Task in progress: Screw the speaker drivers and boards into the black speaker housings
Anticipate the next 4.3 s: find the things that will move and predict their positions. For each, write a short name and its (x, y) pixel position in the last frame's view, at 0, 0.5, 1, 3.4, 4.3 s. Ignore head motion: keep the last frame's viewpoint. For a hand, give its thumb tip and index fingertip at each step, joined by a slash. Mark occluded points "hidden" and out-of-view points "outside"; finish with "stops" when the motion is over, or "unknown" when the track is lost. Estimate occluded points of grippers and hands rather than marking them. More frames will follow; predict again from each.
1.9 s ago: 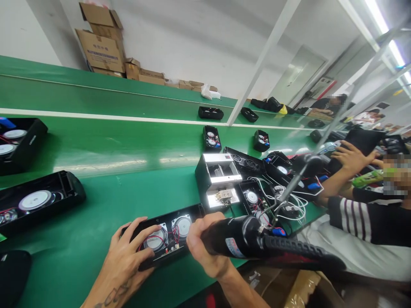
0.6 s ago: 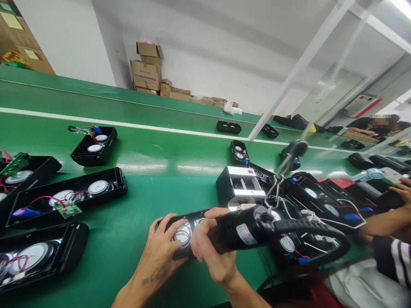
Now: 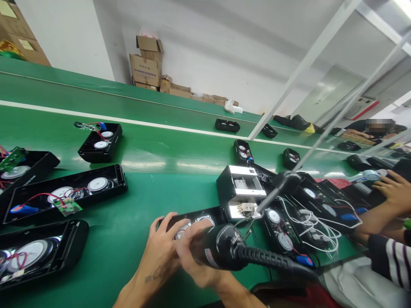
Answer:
black electric screwdriver: (217, 246) (260, 199) (231, 185) (268, 206) (268, 206)
black speaker housing: (191, 228) (197, 234) (197, 236) (228, 151) (228, 151)
black speaker housing: (101, 142) (101, 142) (101, 142) (198, 238) (191, 241)
left hand: (182, 242)/(194, 232) (182, 249)/(181, 248) (180, 247)/(180, 248) (160, 242)/(167, 241) (160, 259)/(175, 251)
right hand: (176, 252)/(184, 245) (225, 197)/(235, 188) (208, 188)/(216, 186) (200, 226)/(185, 216) (197, 256)/(190, 263)

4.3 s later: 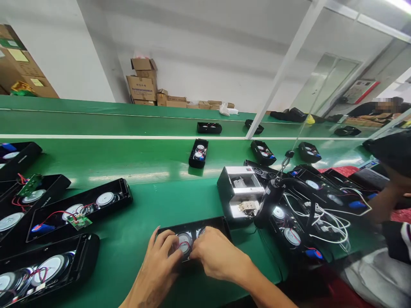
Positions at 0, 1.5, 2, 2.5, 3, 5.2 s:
black electric screwdriver: (266, 202) (266, 202) (269, 202) (312, 202) (293, 206) (301, 228)
black speaker housing: (193, 242) (197, 233) (199, 241) (201, 236) (202, 235) (195, 238)
left hand: (168, 265)/(181, 256) (189, 248)/(177, 246) (176, 258)/(183, 263) (179, 254)/(183, 255) (184, 254)/(188, 256) (179, 255)/(183, 252)
right hand: (202, 258)/(197, 266) (188, 247)/(184, 241) (259, 209)/(270, 202) (276, 195)/(286, 190) (259, 200)/(270, 187) (264, 205)/(274, 195)

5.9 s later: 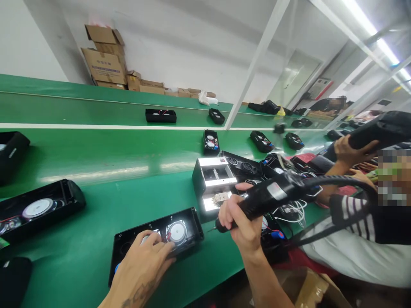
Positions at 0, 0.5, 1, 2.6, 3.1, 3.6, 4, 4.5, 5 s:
black electric screwdriver: (260, 201) (232, 220) (218, 237) (231, 192) stops
black speaker housing: (159, 243) (157, 241) (153, 242) (148, 149) stops
black speaker housing: (10, 154) (10, 154) (10, 154) (17, 143) (46, 244) (95, 299) (134, 257) (143, 244) (144, 243)
left hand: (166, 254)/(170, 248) (169, 252)/(173, 253) (168, 252)/(171, 264) (45, 164)/(43, 155) (114, 253)/(115, 240) unknown
right hand: (229, 201)/(238, 190) (196, 225)/(203, 211) (176, 241)/(184, 229) unknown

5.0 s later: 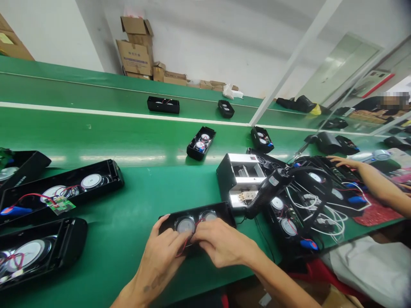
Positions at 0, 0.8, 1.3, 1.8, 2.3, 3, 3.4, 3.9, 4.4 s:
black electric screwdriver: (266, 192) (266, 192) (266, 192) (266, 192) (268, 192) (303, 186) (308, 226) (273, 223) (256, 245)
black speaker housing: (196, 228) (199, 234) (194, 234) (200, 236) (205, 240) (206, 228) stops
left hand: (183, 242)/(191, 236) (186, 235)/(186, 215) (186, 236)/(185, 217) (186, 240)/(184, 222) (176, 254)/(189, 257) (188, 243)/(187, 241) (186, 243)/(188, 244) (185, 243)/(188, 245) (188, 244)/(188, 246)
right hand: (203, 246)/(190, 248) (195, 233)/(187, 224) (188, 237)/(188, 227) (189, 239)/(192, 236) (265, 202)/(277, 190) (271, 180)/(283, 178) (264, 221)/(277, 207) (239, 222)/(246, 209) (217, 239)/(229, 227)

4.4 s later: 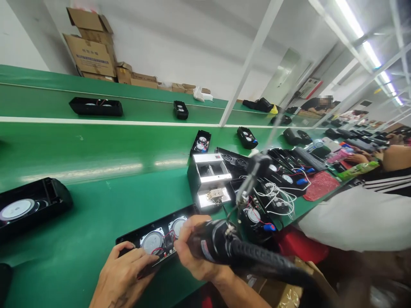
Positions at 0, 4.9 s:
black electric screwdriver: (213, 242) (222, 221)
left hand: (154, 258)/(155, 260) (139, 261)/(147, 260)
right hand: (174, 246)/(185, 231) (201, 222)/(213, 198)

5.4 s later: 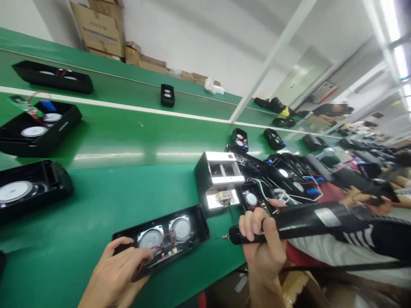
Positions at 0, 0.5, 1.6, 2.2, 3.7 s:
black electric screwdriver: (299, 222) (282, 195) hidden (194, 254) (237, 194)
black speaker housing: (164, 240) (165, 241) (152, 242) (149, 246) (171, 257)
left hand: (147, 257)/(150, 260) (146, 257)/(147, 252) (144, 258)/(146, 268) (149, 265)/(150, 264) (202, 200)/(202, 208)
right hand: (269, 218)/(271, 206) (252, 183)/(265, 182) unknown

